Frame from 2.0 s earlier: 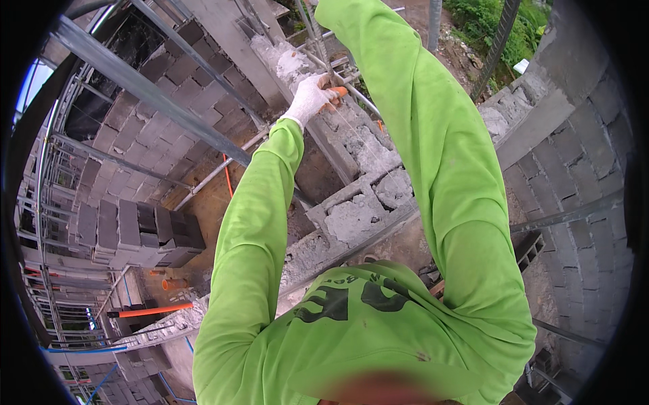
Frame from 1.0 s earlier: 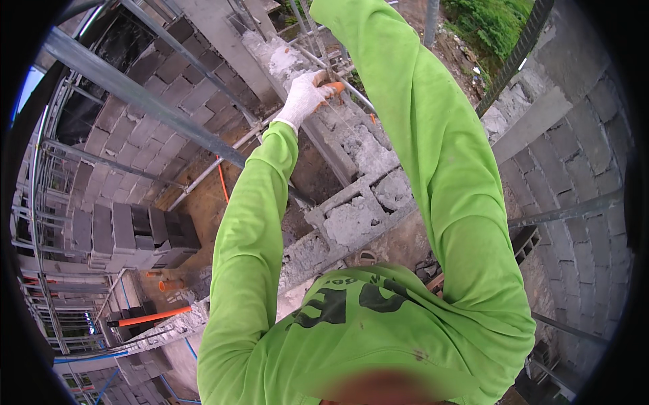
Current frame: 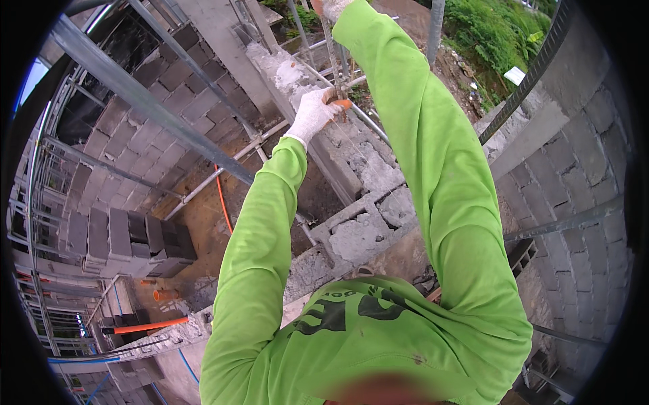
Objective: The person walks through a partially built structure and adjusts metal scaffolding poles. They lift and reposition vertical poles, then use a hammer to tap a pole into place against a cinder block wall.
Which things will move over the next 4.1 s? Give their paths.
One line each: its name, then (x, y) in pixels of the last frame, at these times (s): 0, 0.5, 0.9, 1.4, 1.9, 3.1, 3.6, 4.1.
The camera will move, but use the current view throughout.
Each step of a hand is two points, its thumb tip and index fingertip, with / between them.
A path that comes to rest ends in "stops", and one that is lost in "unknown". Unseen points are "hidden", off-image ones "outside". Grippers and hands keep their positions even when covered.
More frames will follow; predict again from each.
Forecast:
thin white string line: (352, 134) (351, 135) (354, 138) (351, 134) (352, 140) (289, 217) (226, 330) hidden
left hand: (335, 107)/(337, 98) (349, 104)/(338, 99) (337, 107)/(336, 100) (341, 102)/(330, 103) (346, 104)/(334, 105) (256, 192)/(250, 180) (182, 336)/(178, 323) (193, 340)/(197, 328)
right hand: outside outside outside outside outside outside (293, 6)/(289, 7) (208, 135)/(211, 125)

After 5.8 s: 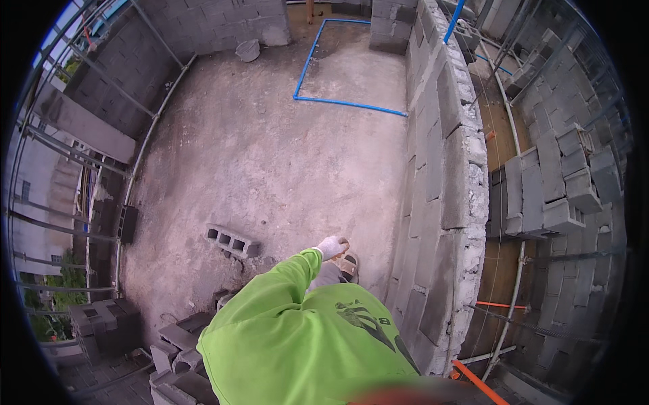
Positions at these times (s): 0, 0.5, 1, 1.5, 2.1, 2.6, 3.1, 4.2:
left hand: (347, 247)/(345, 247) (292, 191)/(289, 193) (279, 111)/(281, 116) (291, 103)/(289, 109) (286, 42)/(287, 45) (288, 57)/(289, 61) (348, 48)/(349, 52) (312, 45)/(314, 51)
right hand: outside (552, 270)/(558, 259) (389, 30)/(391, 28) (320, 18)/(319, 18) (335, 16)/(336, 18) (308, 12)/(306, 13) (319, 26)/(321, 29) (331, 26)/(332, 29)

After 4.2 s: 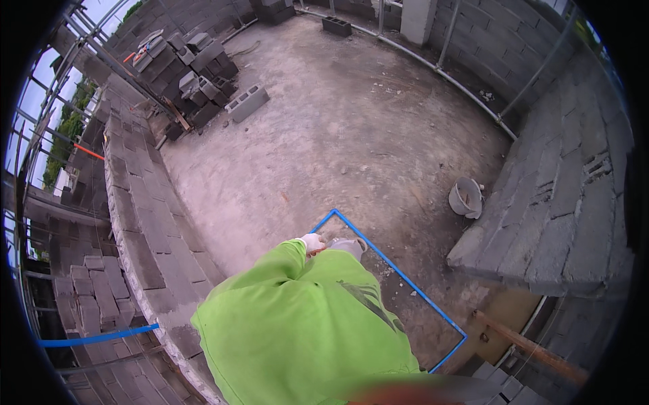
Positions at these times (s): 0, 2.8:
left hand: (326, 246)/(324, 247) outside
right hand: (393, 320)/(391, 319) outside

